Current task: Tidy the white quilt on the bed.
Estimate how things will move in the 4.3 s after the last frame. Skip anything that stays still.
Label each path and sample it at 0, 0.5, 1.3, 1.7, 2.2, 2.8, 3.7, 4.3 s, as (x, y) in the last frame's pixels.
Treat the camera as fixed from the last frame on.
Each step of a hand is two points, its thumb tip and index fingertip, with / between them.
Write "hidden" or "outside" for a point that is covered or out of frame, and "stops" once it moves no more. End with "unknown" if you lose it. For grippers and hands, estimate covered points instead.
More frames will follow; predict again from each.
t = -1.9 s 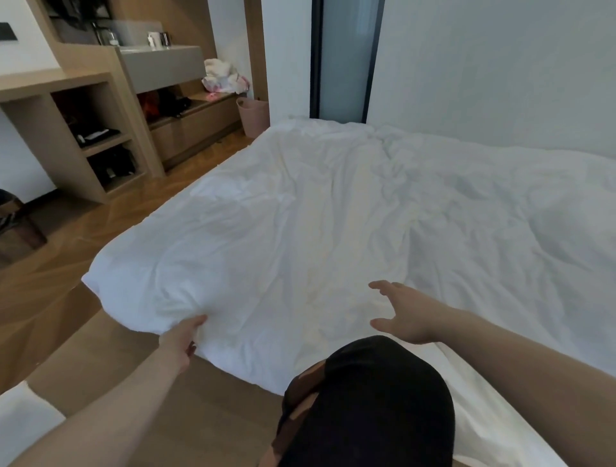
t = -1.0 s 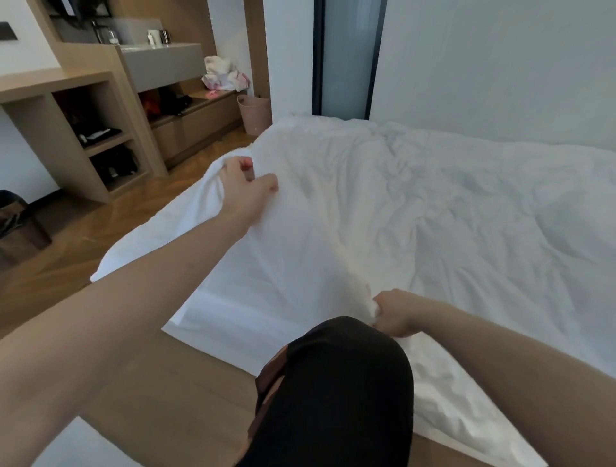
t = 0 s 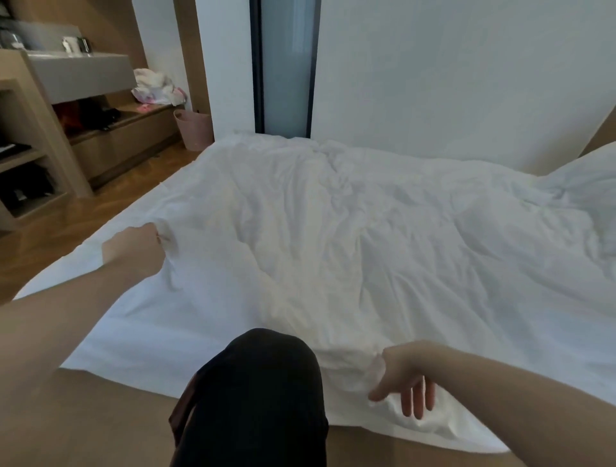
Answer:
white quilt: (375, 255) (369, 258) (350, 224) (345, 207) (324, 220) (313, 243) (324, 238) (361, 247)
left hand: (148, 243)/(151, 240) (182, 232)/(186, 195) (269, 161)/(259, 145) (269, 118)/(257, 100) (279, 153)/(267, 146) (275, 160)/(265, 155) (277, 159)/(268, 159) (245, 166)/(235, 194)
right hand: (372, 393)/(395, 390) (411, 308)/(402, 306) (406, 152)/(404, 155) (395, 117)/(392, 120) (333, 156)/(340, 152) (330, 163)/(340, 156) (330, 169)/(337, 165) (358, 186)/(375, 209)

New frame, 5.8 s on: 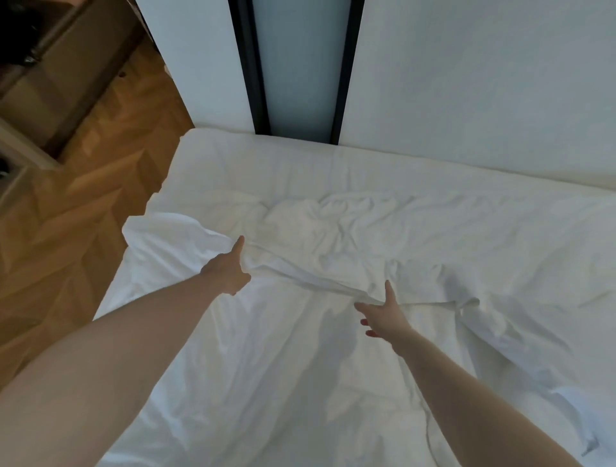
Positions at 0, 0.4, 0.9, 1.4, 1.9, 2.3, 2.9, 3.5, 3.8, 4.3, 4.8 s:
white quilt: (385, 337) (360, 324) (403, 333) (403, 333) (468, 343) (467, 344) (493, 337) (522, 329) (529, 328) (556, 333) outside
left hand: (243, 277)/(237, 237) (232, 229)/(227, 238) (284, 271)/(285, 253) (462, 350)/(461, 328) (590, 384)/(536, 361) (611, 363)/(585, 347) outside outside outside outside outside
right hand: (356, 303)/(387, 282) (352, 252)/(355, 258) (359, 300)/(379, 274) (575, 444)/(598, 451) outside outside outside outside outside outside outside

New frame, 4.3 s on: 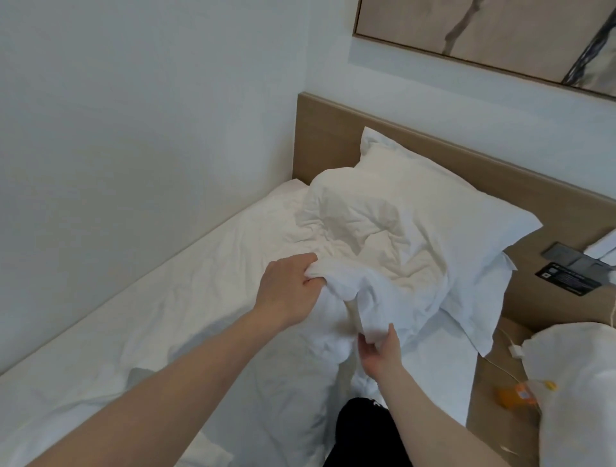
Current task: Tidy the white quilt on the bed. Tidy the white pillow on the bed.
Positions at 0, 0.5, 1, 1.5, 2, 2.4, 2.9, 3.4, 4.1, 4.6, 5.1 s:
white quilt: (269, 337) (292, 311) (291, 277) (275, 273) (277, 297) (296, 275) (298, 277) (299, 266) (257, 374) (257, 374) outside
left hand: (312, 275)/(304, 282) (257, 250)/(244, 265) (258, 209)/(243, 219) (221, 172)/(212, 171) (293, 242)/(288, 237) (288, 228)/(285, 224) (298, 234)/(293, 232) (289, 229)/(285, 227) (218, 325)/(196, 328) outside outside
right hand: (379, 321)/(367, 325) (360, 161)/(355, 146) (328, 155)/(318, 153) (304, 131)/(306, 126) (356, 196)/(374, 187) (362, 147)/(368, 150) (367, 165)/(369, 156) (369, 133)/(370, 133) (261, 276)/(240, 262) (196, 390)/(166, 372) outside

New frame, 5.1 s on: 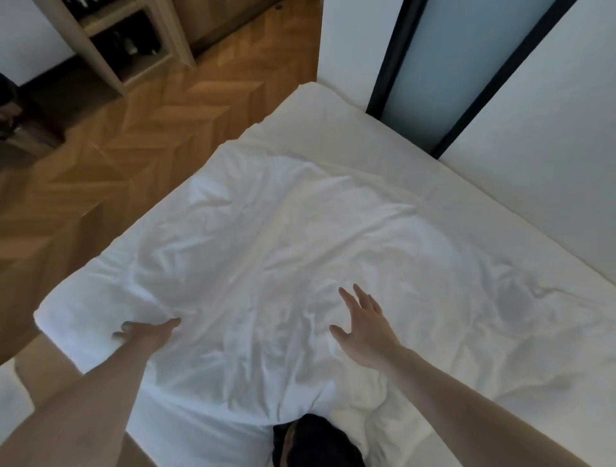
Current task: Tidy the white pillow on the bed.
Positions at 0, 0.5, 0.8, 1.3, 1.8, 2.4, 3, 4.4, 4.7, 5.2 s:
white quilt: (375, 327) (362, 321) (406, 337) outside outside outside outside outside outside outside
left hand: (179, 320)/(122, 333) (115, 304)/(101, 323) (211, 287)/(197, 276) (436, 341)/(434, 321) outside (484, 463)/(476, 455) outside/(391, 427) (585, 372)/(554, 331) (548, 334)/(501, 297) (612, 374)/(583, 362)
right hand: (332, 323)/(342, 285) (310, 335)/(317, 300) (339, 336)/(349, 303) (522, 439)/(534, 411) outside outside outside outside outside outside

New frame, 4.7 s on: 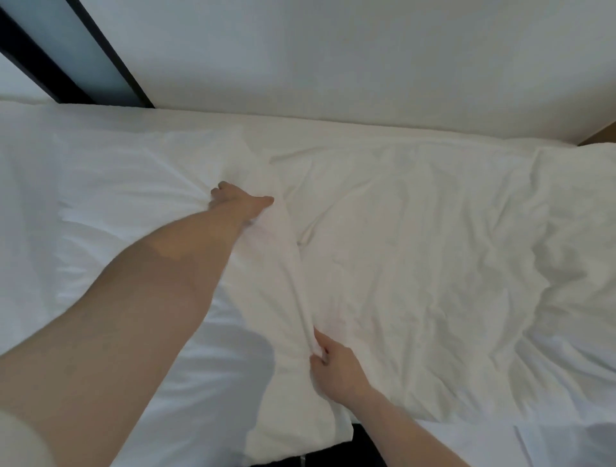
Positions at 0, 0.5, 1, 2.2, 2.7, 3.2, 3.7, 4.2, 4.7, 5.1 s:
white quilt: (366, 284) (351, 280) (356, 284) (496, 279) (534, 281) (420, 307) (363, 298) (353, 291) (328, 291) (300, 302)
left hand: (271, 201)/(227, 196) (267, 203)/(263, 207) (277, 317)/(276, 287) outside outside (453, 370)/(427, 335) (320, 370)/(309, 346) (127, 376)/(74, 355) (102, 394)/(72, 397) outside
right hand: (317, 356)/(308, 328) (330, 406)/(313, 380) (318, 391)/(330, 356) outside outside (551, 365)/(520, 323) (475, 407)/(449, 375) (279, 375)/(326, 332) (270, 370)/(318, 336) (228, 389)/(233, 379)

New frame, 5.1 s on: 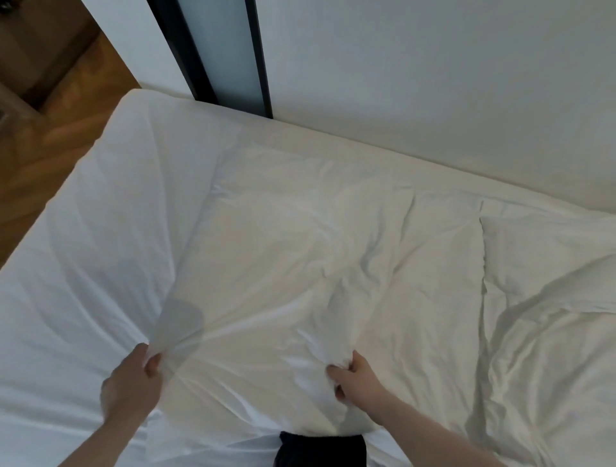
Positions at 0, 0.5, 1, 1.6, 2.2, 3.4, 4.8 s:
white quilt: (409, 323) (416, 317) (407, 304) (406, 302) (402, 295) (496, 340) (435, 331)
left hand: (152, 363)/(150, 366) (338, 248)/(326, 228) (335, 207)/(337, 204) (368, 274)/(349, 236) (360, 340)/(359, 311) outside/(602, 376) (505, 420)/(447, 371)
right hand: (334, 377)/(336, 370) (347, 325)/(385, 314) (333, 338)/(332, 306) (339, 386)/(359, 369) (425, 387)/(437, 377) outside (603, 400)/(605, 356)

